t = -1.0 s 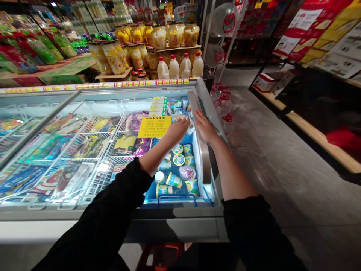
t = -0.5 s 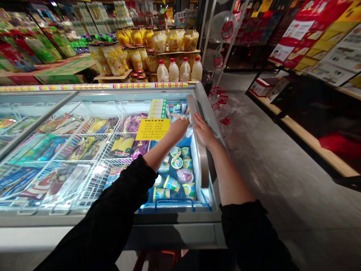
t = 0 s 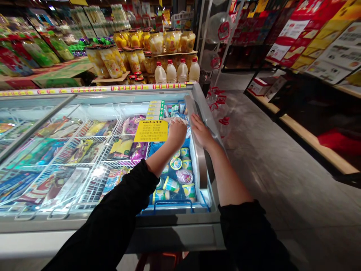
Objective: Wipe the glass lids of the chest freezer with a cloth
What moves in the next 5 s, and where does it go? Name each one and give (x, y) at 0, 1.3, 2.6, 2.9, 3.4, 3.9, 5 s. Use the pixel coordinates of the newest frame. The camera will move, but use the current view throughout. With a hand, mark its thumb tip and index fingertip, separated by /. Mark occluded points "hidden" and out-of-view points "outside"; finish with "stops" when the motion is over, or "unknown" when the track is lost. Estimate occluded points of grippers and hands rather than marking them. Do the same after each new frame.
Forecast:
small white cloth: (174, 120) (181, 116) (182, 114) (176, 106) (178, 105) (175, 104) (170, 100)
left hand: (181, 126)/(183, 120) (179, 119)/(179, 113) (177, 116)/(180, 114) (174, 111)/(178, 108) (176, 112)/(180, 106) (176, 111)/(180, 105) (176, 106)/(179, 103)
right hand: (189, 125)/(187, 113) (190, 117)/(183, 109) (191, 117)/(183, 109) (191, 117)/(183, 109) (191, 117)/(183, 109) (192, 117)/(183, 110) (188, 107)/(182, 100)

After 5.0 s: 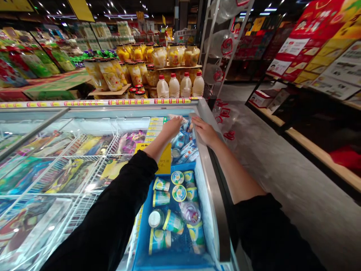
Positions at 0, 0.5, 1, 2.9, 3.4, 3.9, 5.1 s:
small white cloth: (174, 117) (177, 114) (182, 112) (188, 109) (188, 109) (193, 109) (206, 108)
left hand: (180, 124)/(184, 120) (182, 120)/(186, 116) (183, 117)/(187, 113) (184, 113)/(190, 109) (187, 113)/(192, 111) (189, 112)/(196, 111) (200, 110)/(205, 107)
right hand: (195, 127)/(187, 119) (195, 126)/(187, 117) (196, 126)/(188, 117) (195, 126)/(187, 117) (195, 126)/(187, 117) (195, 125)/(186, 117) (206, 116)/(209, 105)

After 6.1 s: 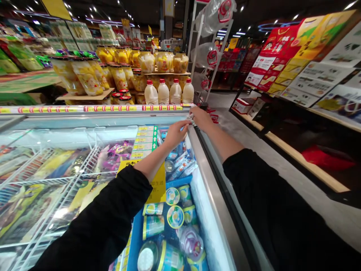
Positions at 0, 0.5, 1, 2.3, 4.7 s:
small white cloth: (191, 119) (189, 119) (188, 119) (196, 129) hidden
left hand: (187, 125)/(193, 124) (185, 126)/(192, 124) (185, 126)/(192, 125) (192, 133)/(194, 134) (220, 228)/(224, 208)

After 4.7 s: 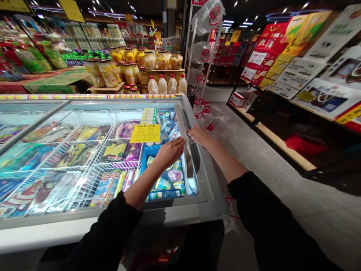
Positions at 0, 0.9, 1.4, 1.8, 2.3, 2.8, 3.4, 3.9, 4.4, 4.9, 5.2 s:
small white cloth: hidden (201, 180) (184, 188) (169, 184) (157, 193) (144, 189) (130, 192) (134, 194) (145, 187) (139, 182) (132, 185)
left hand: (183, 147)/(187, 142) (183, 180)/(188, 172) (144, 204)/(153, 192) (131, 201)/(140, 189) (132, 200)/(141, 189) (139, 204)/(139, 185) (120, 195)/(129, 192) (116, 198)/(122, 195) (105, 197)/(112, 191) (108, 197)/(115, 189) (108, 197)/(116, 189)

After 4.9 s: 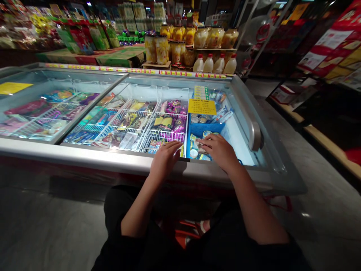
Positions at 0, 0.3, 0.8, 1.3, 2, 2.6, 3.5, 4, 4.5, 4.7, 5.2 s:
small white cloth: (201, 145) (197, 145) (195, 144) (206, 137) (210, 133) (209, 133) (206, 128) (206, 123) (203, 119) (206, 119) (212, 118)
left hand: (178, 150)/(184, 144) (178, 150)/(184, 145) (181, 151)/(188, 146) (182, 149)/(187, 138) (187, 133)/(191, 125) (185, 134)/(189, 126) (185, 134)/(189, 127) (185, 134)/(189, 126) (184, 133)/(189, 126) (183, 133)/(189, 127) (198, 119)/(201, 114)
right hand: (203, 146)/(195, 141) (197, 154)/(188, 148) (197, 149)/(189, 142) (207, 144)/(200, 136) (213, 139)/(206, 135) (208, 138)/(203, 131) (206, 131)/(202, 125) (207, 126)/(202, 121) (205, 123)/(198, 118) (207, 123)/(200, 118) (213, 121)/(207, 117)

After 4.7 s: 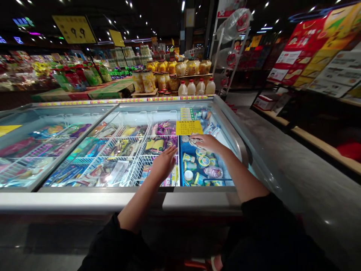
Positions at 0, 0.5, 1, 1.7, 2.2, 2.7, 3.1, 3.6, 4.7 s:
small white cloth: (194, 139) (200, 137) (195, 139) (202, 130) stops
left hand: (173, 157)/(179, 149) (186, 140)/(189, 135) (184, 144)/(186, 135) (185, 143)/(185, 135) (186, 143)/(185, 135) (185, 142)/(184, 134) (191, 137)/(189, 129) stops
right hand: (196, 143)/(188, 138) (201, 140)/(196, 136) (199, 142)/(194, 135) (201, 135)/(202, 129) (202, 134)/(202, 128) (203, 132)/(204, 127) (202, 133)/(201, 127) (205, 132)/(202, 127) (199, 131)/(200, 127)

